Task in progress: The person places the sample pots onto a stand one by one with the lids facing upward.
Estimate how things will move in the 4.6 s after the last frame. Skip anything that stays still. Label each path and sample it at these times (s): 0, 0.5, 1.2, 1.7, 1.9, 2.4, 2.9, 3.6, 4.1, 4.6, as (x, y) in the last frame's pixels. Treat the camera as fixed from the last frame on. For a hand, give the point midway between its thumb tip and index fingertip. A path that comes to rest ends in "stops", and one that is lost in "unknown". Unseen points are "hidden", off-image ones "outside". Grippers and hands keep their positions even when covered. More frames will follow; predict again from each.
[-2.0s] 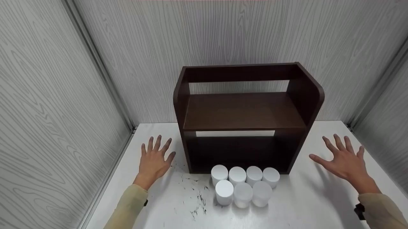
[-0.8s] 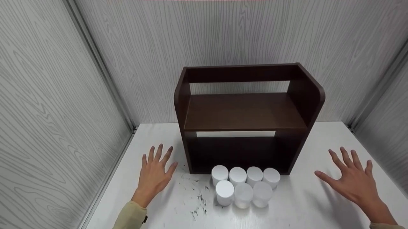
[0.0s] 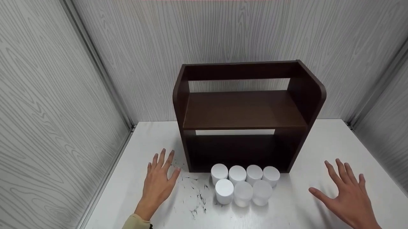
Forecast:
left hand: (174, 157) (179, 153) (183, 147) (186, 143) (186, 141) stops
right hand: (317, 172) (304, 180) (280, 186) (268, 188) (266, 187) (262, 186) stops

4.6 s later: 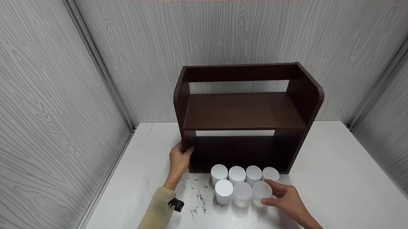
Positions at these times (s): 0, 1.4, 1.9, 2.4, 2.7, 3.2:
translucent plastic sample pot: (262, 193) (263, 190) (263, 178) (255, 159) (247, 147) (236, 126)
right hand: (260, 186) (262, 181) (262, 170) (254, 152) (246, 139) (235, 117)

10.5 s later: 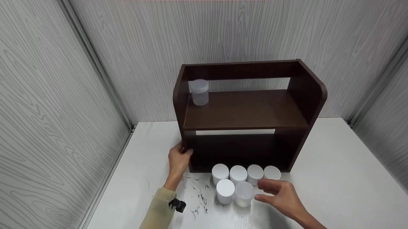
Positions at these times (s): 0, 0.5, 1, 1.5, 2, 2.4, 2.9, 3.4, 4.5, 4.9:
right hand: (253, 185) (250, 188) (247, 187) stops

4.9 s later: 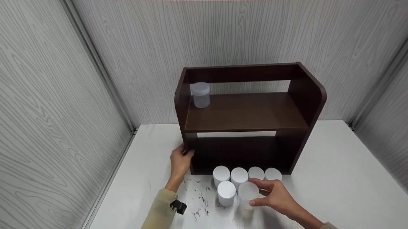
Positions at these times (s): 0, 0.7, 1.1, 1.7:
translucent plastic sample pot: (248, 195) (247, 186) (244, 177) (239, 159)
right hand: (246, 187) (245, 178) (243, 168) (238, 149)

